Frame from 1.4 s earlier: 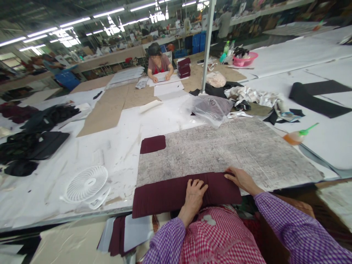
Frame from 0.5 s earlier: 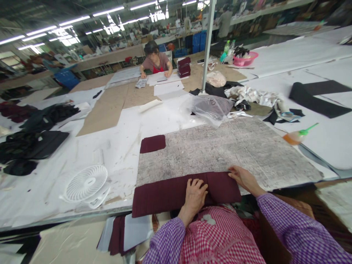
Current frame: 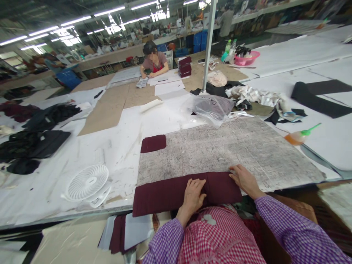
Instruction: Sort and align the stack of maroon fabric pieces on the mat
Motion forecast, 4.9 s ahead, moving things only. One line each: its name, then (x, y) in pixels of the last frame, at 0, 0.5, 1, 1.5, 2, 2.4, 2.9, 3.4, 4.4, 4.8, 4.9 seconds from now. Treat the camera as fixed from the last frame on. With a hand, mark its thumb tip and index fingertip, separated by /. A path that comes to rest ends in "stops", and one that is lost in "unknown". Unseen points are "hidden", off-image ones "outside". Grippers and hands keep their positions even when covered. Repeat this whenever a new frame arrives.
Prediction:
left hand: (204, 193)/(207, 182) (197, 184)/(197, 178) (200, 192)/(203, 185) (202, 194)/(203, 187) (205, 192)/(204, 196) (209, 195)/(210, 202) (210, 196)/(211, 203) (206, 194)/(205, 196) (215, 196)/(217, 205) (213, 194)/(214, 202) (207, 190)/(208, 196)
right hand: (229, 173)/(229, 170) (214, 179)/(212, 177) (210, 185)/(207, 185) (233, 177)/(233, 173) (242, 189)/(244, 202) (238, 192)/(241, 203) (237, 193)/(241, 205) (236, 194)/(237, 203) (236, 196)/(233, 212) (230, 197)/(237, 210) (229, 197)/(235, 209)

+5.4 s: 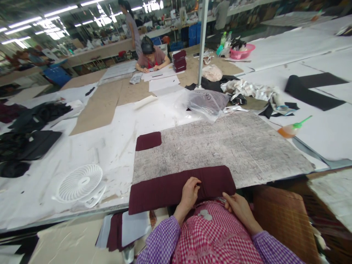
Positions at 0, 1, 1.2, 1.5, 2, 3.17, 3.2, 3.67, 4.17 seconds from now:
left hand: (202, 185)/(202, 184) (204, 183)/(201, 184) (207, 183)/(203, 185) (206, 182)/(202, 184) (202, 178)/(198, 179) (206, 187)/(202, 171) (207, 187)/(202, 171) (164, 191)/(164, 181) outside
right hand: (222, 192)/(227, 206) (229, 189)/(232, 202) (228, 189)/(230, 201) (230, 188)/(232, 201) (215, 182)/(212, 178) (205, 172)/(206, 160) (208, 171)/(209, 159) (189, 188)/(182, 177) (161, 197)/(152, 185)

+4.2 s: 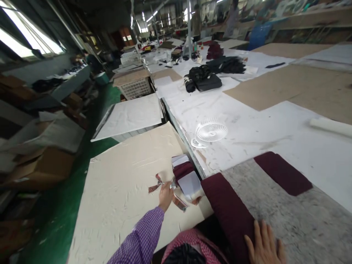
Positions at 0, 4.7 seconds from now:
small stack of maroon fabric pieces: (184, 172) (229, 211)
left hand: (175, 187)/(173, 183) (207, 210)/(213, 202)
right hand: (250, 243)/(258, 224) (240, 227)/(235, 213)

